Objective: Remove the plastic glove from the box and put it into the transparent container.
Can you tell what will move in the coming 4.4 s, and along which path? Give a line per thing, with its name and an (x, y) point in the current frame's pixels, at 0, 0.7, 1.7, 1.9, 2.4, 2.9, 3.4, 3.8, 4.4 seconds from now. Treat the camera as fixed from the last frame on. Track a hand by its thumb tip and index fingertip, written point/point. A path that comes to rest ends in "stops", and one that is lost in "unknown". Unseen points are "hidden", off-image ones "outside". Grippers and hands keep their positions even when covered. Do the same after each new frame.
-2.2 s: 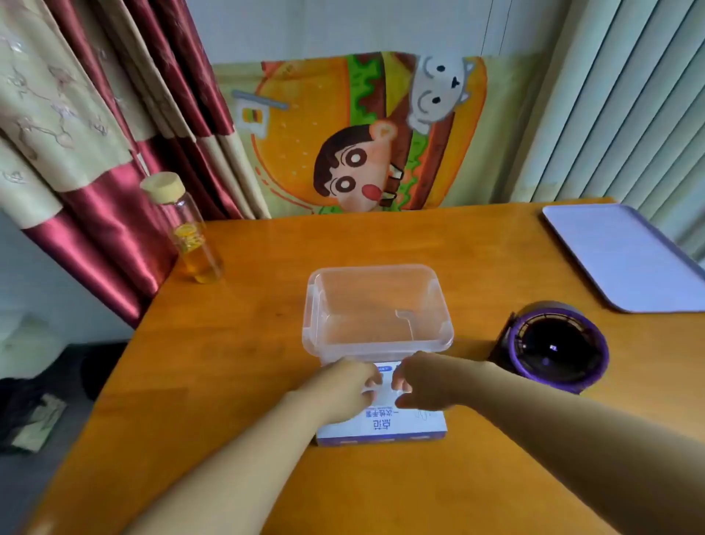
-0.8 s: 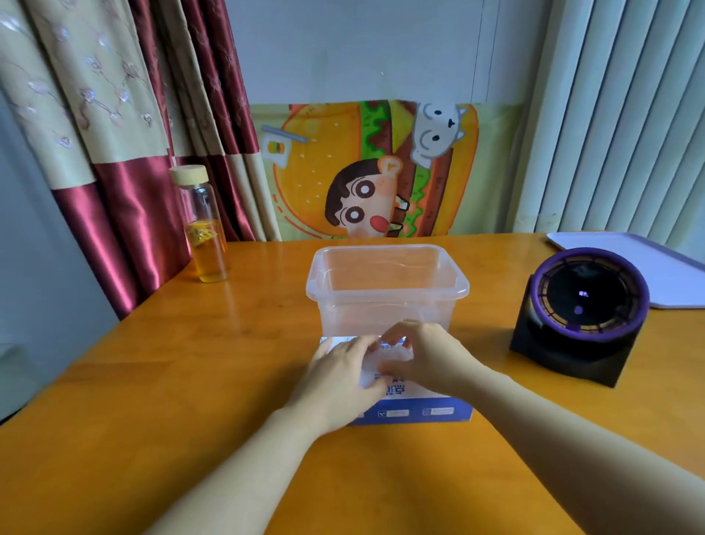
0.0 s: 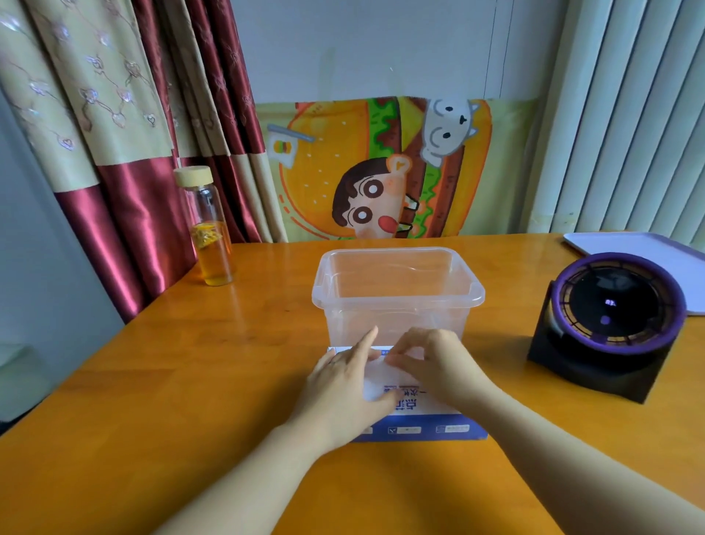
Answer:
clear plastic glove: (386, 373) (400, 360) (432, 258) (425, 241) (390, 231) (353, 208) (334, 218) (306, 200) (390, 270)
left hand: (403, 381)/(376, 315) (407, 383)/(381, 316) (409, 388)/(386, 323) (412, 392)/(392, 333) (385, 224)/(384, 215) (329, 210)/(332, 213) (315, 213)/(321, 206) (229, 248)/(225, 235) (367, 280)/(369, 277)
right hand: (387, 352)/(387, 358) (422, 324)/(421, 338) (440, 186)/(426, 201) (419, 180)/(404, 196) (390, 158)/(376, 179) (401, 212)/(415, 225) (369, 224)/(359, 210) (345, 192)/(328, 162) (423, 281)/(403, 255)

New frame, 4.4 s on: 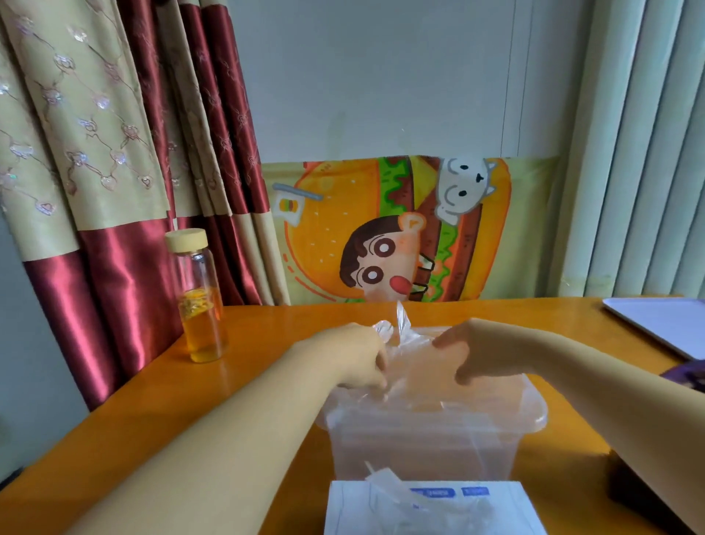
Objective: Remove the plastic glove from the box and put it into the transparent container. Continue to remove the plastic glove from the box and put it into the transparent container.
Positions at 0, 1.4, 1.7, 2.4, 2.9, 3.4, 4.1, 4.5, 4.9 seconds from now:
blue and white glove box: (432, 518) (432, 518) outside outside outside outside stops
clear plastic glove: (413, 364) (406, 426) stops
clear plastic glove: (424, 510) (424, 510) (446, 520) (427, 464) (434, 498) (409, 373) (379, 326) (380, 286) (399, 281)
left hand: (385, 379)/(387, 371) outside/(463, 481) (456, 485)/(461, 509) (433, 414)/(467, 426) (458, 486)/(445, 505) (367, 307)/(383, 304) (311, 307)/(320, 295) (386, 258)/(366, 215) (347, 270)/(371, 252)
right hand: (457, 379)/(427, 340) outside/(430, 489) outside/(435, 488) (450, 532)/(454, 515) outside/(451, 484) (539, 378)/(477, 346) (424, 277)/(396, 255) (377, 255)/(373, 213) (402, 237)/(407, 213)

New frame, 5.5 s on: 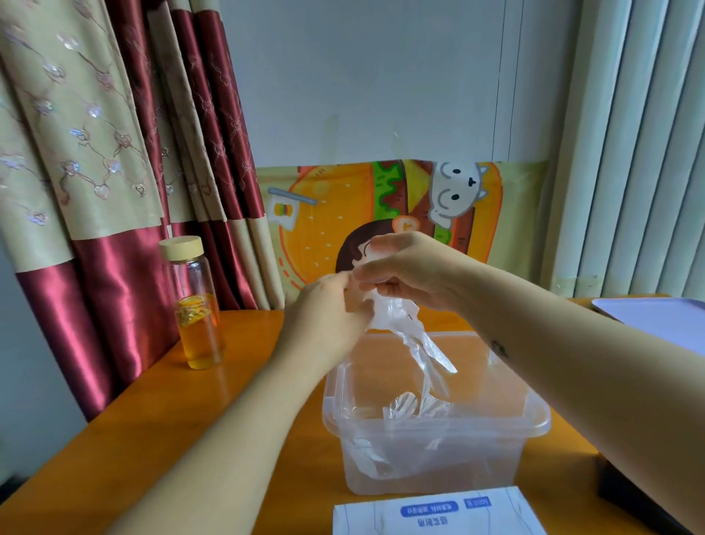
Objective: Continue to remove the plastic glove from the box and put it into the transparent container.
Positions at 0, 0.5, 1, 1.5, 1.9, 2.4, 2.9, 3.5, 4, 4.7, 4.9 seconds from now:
blue and white glove box: (435, 518) (435, 518) (435, 518) (435, 518) (435, 518) (435, 518) outside outside outside stops
clear plastic glove: (394, 314) (298, 267) (393, 403) (424, 424) (418, 428) (398, 437) stops
clear plastic glove: outside outside outside outside outside outside outside outside (454, 424) (409, 388) (397, 376)
left hand: (369, 294)/(368, 275) (246, 278)/(264, 258) (413, 375)/(407, 395) (395, 417)/(385, 410) (389, 417)/(399, 406) (405, 384)/(414, 374) outside/(423, 494) outside/(435, 515) (448, 482)/(380, 326) (394, 315)/(386, 329) (366, 322)/(366, 333)
right hand: (353, 276)/(365, 247) (314, 270)/(310, 234) (449, 409)/(421, 343) (467, 416)/(449, 374) (456, 427)/(472, 420) (444, 465)/(429, 464) outside (428, 505)/(429, 503) (450, 348)/(449, 365) (411, 323)/(408, 337) (440, 358)/(421, 305)

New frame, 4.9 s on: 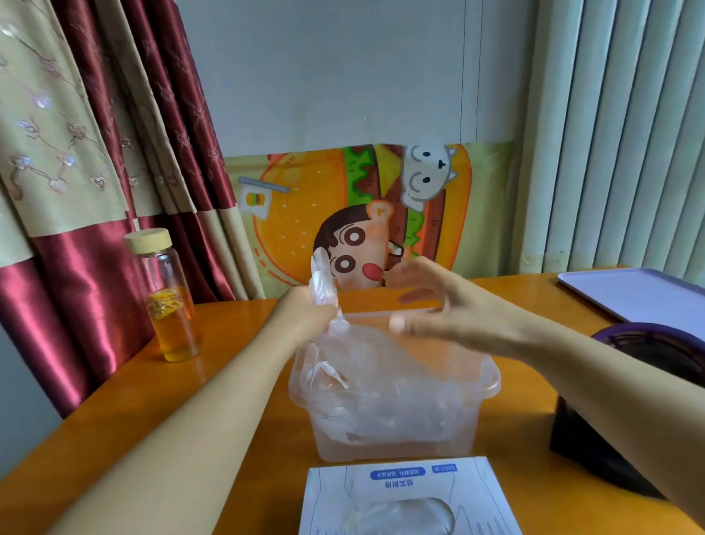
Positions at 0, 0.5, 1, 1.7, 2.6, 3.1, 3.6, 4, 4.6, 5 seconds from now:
blue and white glove box: (405, 507) (405, 507) (405, 507) (405, 507) (416, 532) outside (414, 529) outside (411, 525) (411, 525)
clear plastic glove: (363, 353) (364, 306) (391, 374) (392, 402) (372, 423) stops
clear plastic glove: (399, 518) (399, 518) (399, 518) (399, 518) (377, 519) (372, 522) (408, 516) (391, 518) (413, 418) (388, 387)
left hand: (331, 303)/(331, 314) (317, 287)/(315, 296) (381, 338)/(393, 333) (355, 388)/(363, 384) outside/(390, 464) outside/(391, 462) outside/(382, 460) outside/(387, 477) (366, 446)/(324, 311) (355, 321)/(346, 283)
right hand: (384, 326)/(375, 281) (412, 282)/(411, 291) (415, 343)/(415, 308) (413, 393)/(406, 367) (389, 522)/(390, 524) (385, 534)/(361, 522) (401, 485)/(397, 482) (375, 480)/(376, 478) (396, 340)/(390, 366) (376, 309)/(367, 325)

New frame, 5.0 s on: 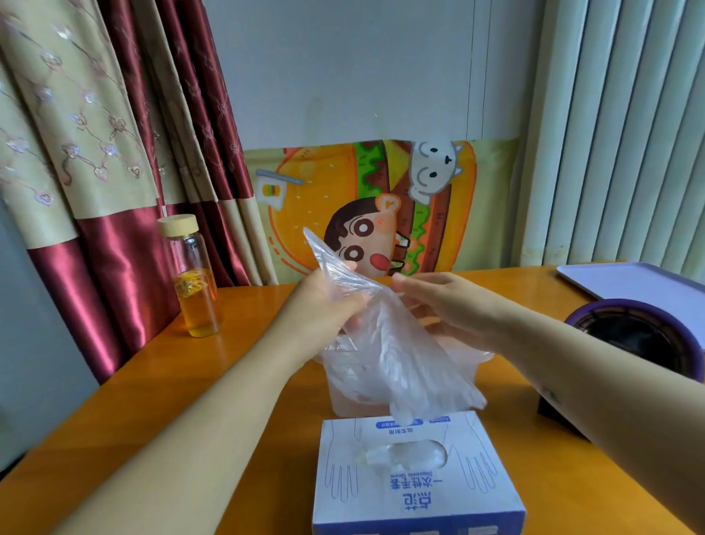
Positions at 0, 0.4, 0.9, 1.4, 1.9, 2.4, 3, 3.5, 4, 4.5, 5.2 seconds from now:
clear plastic glove: (397, 342) (353, 295) (317, 254) (354, 311) (406, 347) (402, 353) (381, 392) (381, 392) (381, 392) (381, 392) hidden
clear plastic glove: (405, 456) (405, 456) (405, 456) (405, 456) (405, 456) (405, 456) (405, 456) (384, 457) (402, 453) (403, 426) (406, 347)
left hand: (370, 290)/(362, 259) (325, 278)/(316, 264) (311, 257)/(313, 250) (311, 277)/(281, 258) (381, 342)/(383, 331) (387, 376)/(389, 363) (372, 335)/(381, 332) (376, 515)/(390, 415) (378, 510)/(390, 418) (378, 517)/(390, 428) (380, 305)/(385, 303)
right hand: (388, 279)/(379, 295) (376, 309)/(371, 269) (341, 229)/(338, 240) (395, 287)/(401, 261) (430, 303)/(425, 266) (415, 384)/(419, 356) (396, 359)/(389, 362) (389, 468)/(375, 466) (405, 428)/(403, 427) (393, 363)/(393, 364) (399, 312)/(381, 329)

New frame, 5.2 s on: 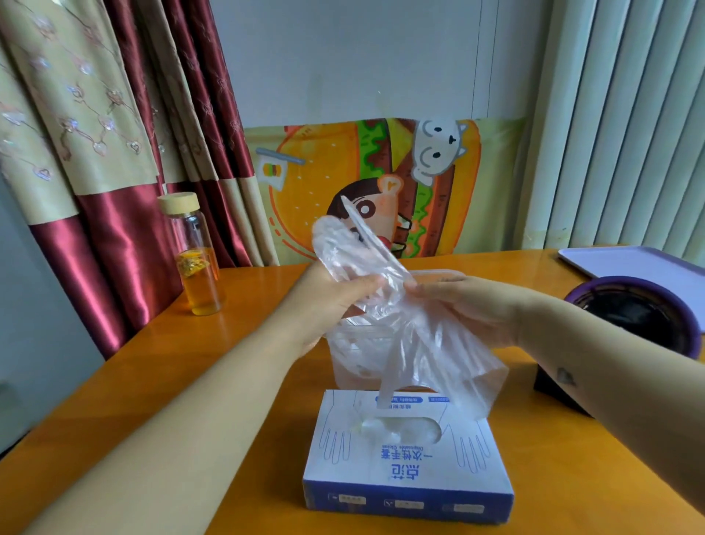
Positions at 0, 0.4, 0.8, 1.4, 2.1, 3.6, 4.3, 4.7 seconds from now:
clear plastic glove: (408, 320) (364, 298) (358, 289) (377, 263) (400, 327) (381, 361) stops
clear plastic glove: (397, 431) (397, 431) (397, 431) (397, 431) (397, 431) (386, 427) (391, 419) (394, 414)
left hand: (382, 279)/(387, 277) (328, 264)/(328, 261) (330, 269)/(331, 266) (331, 267)/(330, 262) (399, 327)/(390, 307) (362, 475)/(381, 386) (365, 472)/(378, 392) (369, 470)/(379, 395)
right hand: (401, 286)/(383, 303) (409, 314)/(418, 307) (400, 291)/(400, 263) (411, 227)/(404, 231) (409, 298)/(418, 280) (398, 435)/(362, 424) (380, 403)/(373, 384) (379, 382)/(379, 382)

